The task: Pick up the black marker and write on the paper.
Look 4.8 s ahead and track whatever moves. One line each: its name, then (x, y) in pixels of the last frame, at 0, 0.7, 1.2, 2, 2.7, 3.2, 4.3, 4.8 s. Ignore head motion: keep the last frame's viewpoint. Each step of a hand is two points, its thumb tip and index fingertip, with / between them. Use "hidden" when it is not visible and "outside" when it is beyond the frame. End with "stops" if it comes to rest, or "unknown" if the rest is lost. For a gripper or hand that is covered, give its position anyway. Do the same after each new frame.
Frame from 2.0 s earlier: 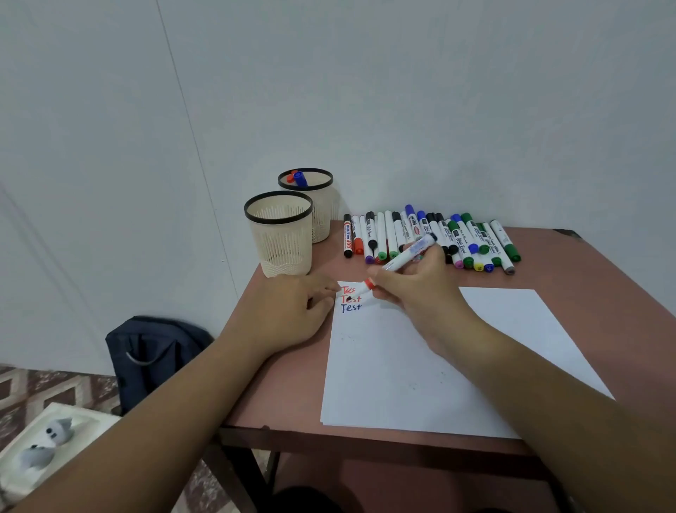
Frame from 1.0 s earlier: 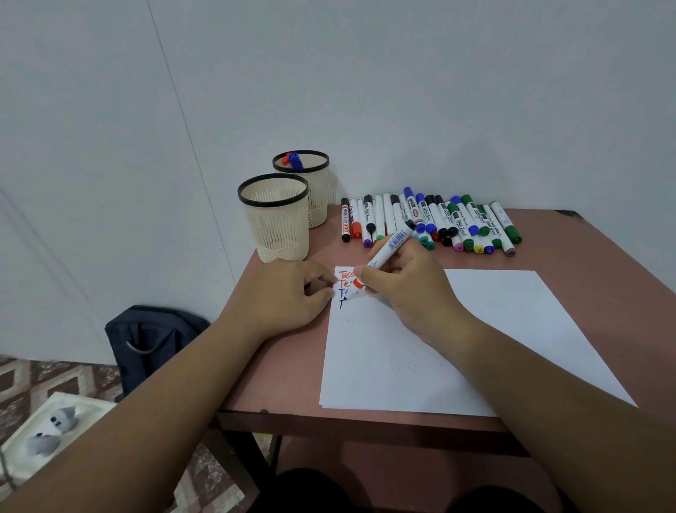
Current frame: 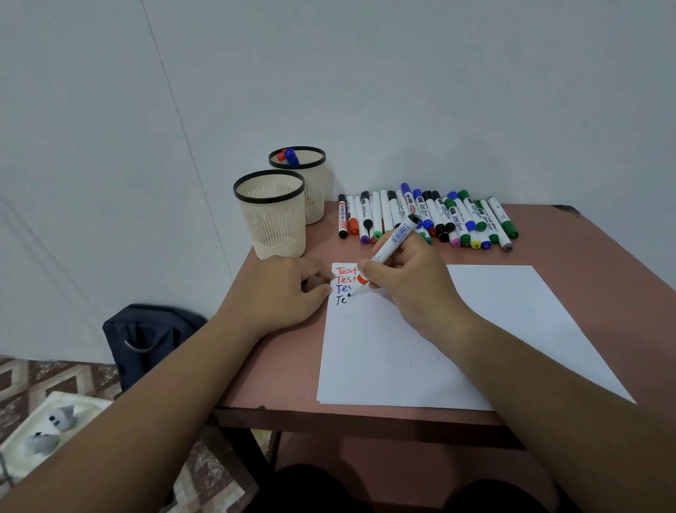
black marker: (387, 251) (391, 248) (390, 250) (394, 241) (370, 267) (367, 264) (375, 179) (316, 112)
left hand: (328, 283)/(332, 273) (328, 283)/(333, 273) (327, 283)/(333, 273) (319, 275)/(320, 246) (331, 283)/(335, 238) (332, 280)/(334, 249) (351, 293)/(342, 268) (345, 283)/(340, 267)
right hand: (360, 263)/(371, 257) (365, 260)/(376, 253) (364, 262)/(375, 256) (373, 248)/(376, 240) (350, 274)/(360, 264) (345, 276)/(355, 266) (369, 184)/(371, 183) (320, 112)/(321, 107)

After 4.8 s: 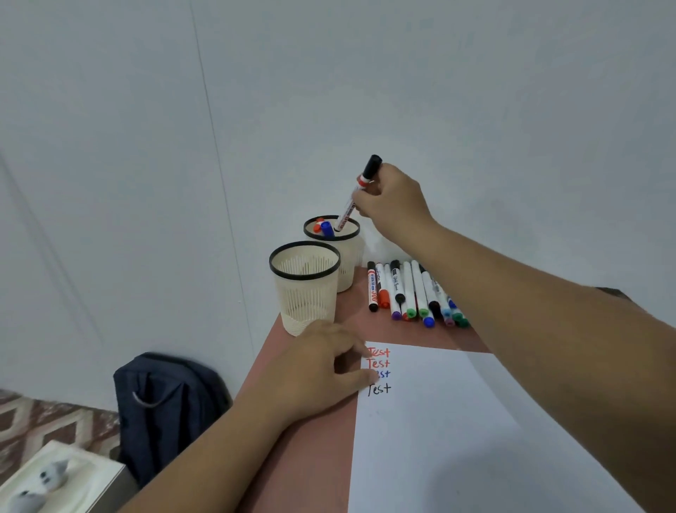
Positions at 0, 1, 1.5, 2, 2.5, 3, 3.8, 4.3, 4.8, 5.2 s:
black marker: (358, 193) (344, 233) stops
black marker: (372, 287) (372, 288) (377, 303) (387, 332) (433, 338) (428, 359) (422, 360) (424, 361) (431, 359) (434, 358)
left hand: (378, 371)/(372, 348) (372, 361)/(364, 359) (367, 349)/(357, 310) (360, 342)/(374, 340) (349, 331)/(355, 331) (359, 362)/(365, 354) stops
right hand: (359, 190)/(361, 185) (379, 301)/(362, 306) (404, 301)/(397, 288) (384, 324)/(389, 320) (425, 319)/(433, 321) (389, 371)/(398, 366) (384, 372)/(391, 369) (386, 372)/(394, 370) (393, 371)/(402, 366) (394, 374)/(404, 370)

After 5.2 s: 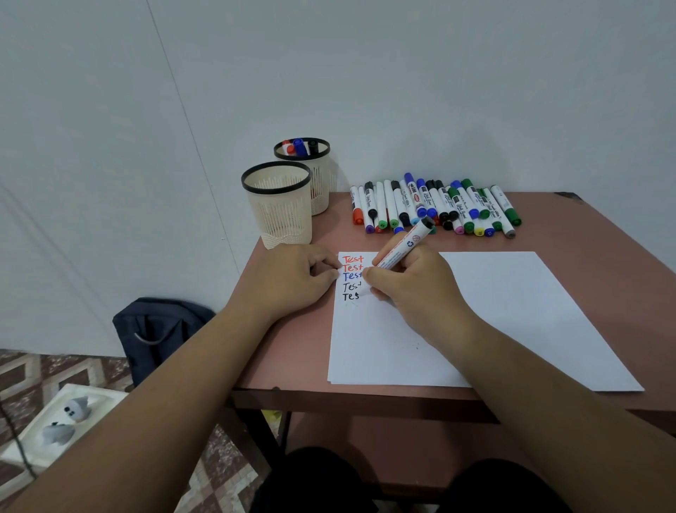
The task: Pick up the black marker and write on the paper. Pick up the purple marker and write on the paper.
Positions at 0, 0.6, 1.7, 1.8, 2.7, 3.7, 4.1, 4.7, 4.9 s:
black marker: (399, 252) (404, 248) (382, 256) (380, 257) (381, 256) (396, 229) (378, 104) (324, 141) (324, 141)
left hand: (335, 266)/(340, 260) (336, 267)/(341, 262) (342, 272)/(346, 226) (344, 270)/(345, 224) (349, 263)/(333, 264) (363, 286)/(360, 261) (354, 268)/(352, 260) stops
right hand: (365, 269)/(373, 265) (372, 266)/(379, 263) (363, 263)/(367, 251) (360, 264)/(362, 252) (360, 260)/(362, 251) (387, 235)/(392, 224) (375, 114)/(383, 88) (322, 144)/(330, 118) (335, 201)/(335, 183)

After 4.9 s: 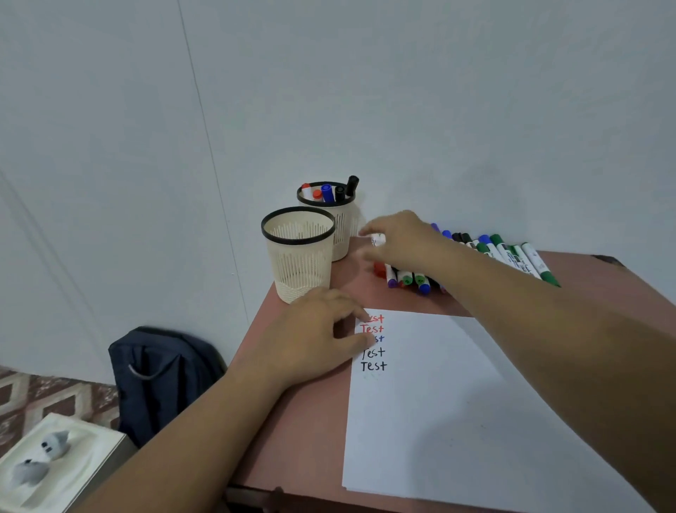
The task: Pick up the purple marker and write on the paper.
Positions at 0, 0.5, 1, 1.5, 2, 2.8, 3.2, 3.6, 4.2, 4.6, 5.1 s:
red marker: (378, 257) (370, 255) (359, 278) (357, 282) (369, 282) (373, 290) (416, 321) (405, 337) (410, 335) stops
left hand: (373, 335)/(370, 316) (371, 331)/(366, 318) (362, 319)/(360, 312) (350, 308)/(327, 333) (343, 297)/(348, 284) (352, 300)/(362, 292) (352, 314)/(354, 311) (359, 323)/(356, 319) stops
right hand: (356, 251)/(358, 231) (377, 267)/(380, 271) (391, 265)/(384, 265) (362, 277)/(344, 278) (381, 279)/(373, 278) (374, 272)/(377, 275) (379, 338)/(390, 321) (367, 352)/(378, 342) (374, 350)/(383, 340) (370, 356)/(382, 342) (377, 352)/(387, 340)

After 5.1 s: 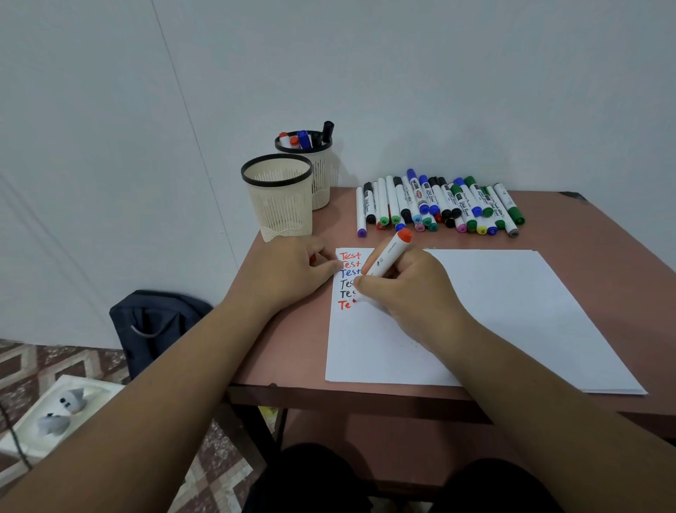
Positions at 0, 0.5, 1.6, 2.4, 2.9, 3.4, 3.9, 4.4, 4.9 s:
red marker: (384, 261) (395, 256) (399, 251) (382, 251) (373, 230) (377, 241) (368, 86) (313, 114) hidden
left hand: (339, 258)/(336, 257) (340, 258)/(337, 257) (328, 253)/(336, 236) (335, 250)/(341, 250) (332, 242)/(336, 232) (361, 277)/(353, 251) (355, 264)/(350, 251) (343, 253)/(347, 254) (340, 251)/(347, 251)
right hand: (354, 278)/(363, 268) (364, 271)/(371, 265) (373, 258)/(374, 243) (361, 256)/(364, 241) (379, 253)/(392, 213) (376, 247)/(387, 225) (362, 90)/(387, 6) (317, 101)/(312, 79) (379, 213)/(349, 225)

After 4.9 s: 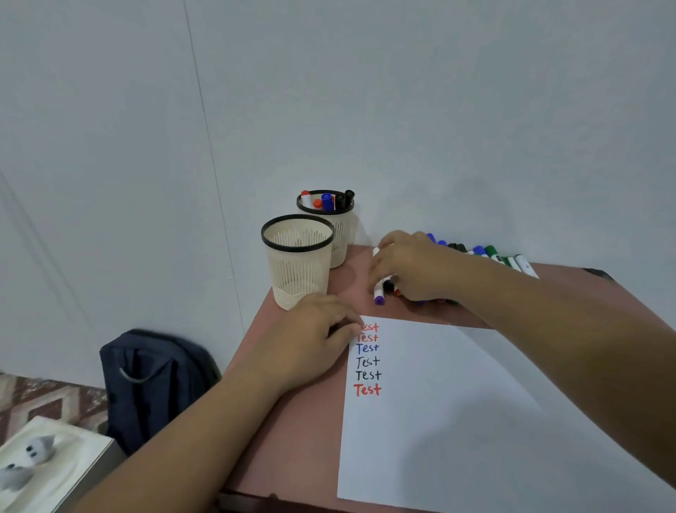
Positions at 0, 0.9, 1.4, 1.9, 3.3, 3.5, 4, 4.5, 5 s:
purple marker: (378, 276) (395, 262) (388, 290) (431, 306) (426, 360) (425, 363) (435, 355) stops
left hand: (357, 323)/(364, 322) (353, 319)/(350, 309) (357, 311)/(362, 297) (345, 300)/(349, 313) (342, 397)/(354, 360) stops
right hand: (397, 279)/(365, 289) (408, 255)/(409, 249) (413, 273)/(413, 270) (413, 293)/(422, 290) (378, 369)/(387, 364) (376, 376)/(384, 367) (385, 367)/(393, 360) stops

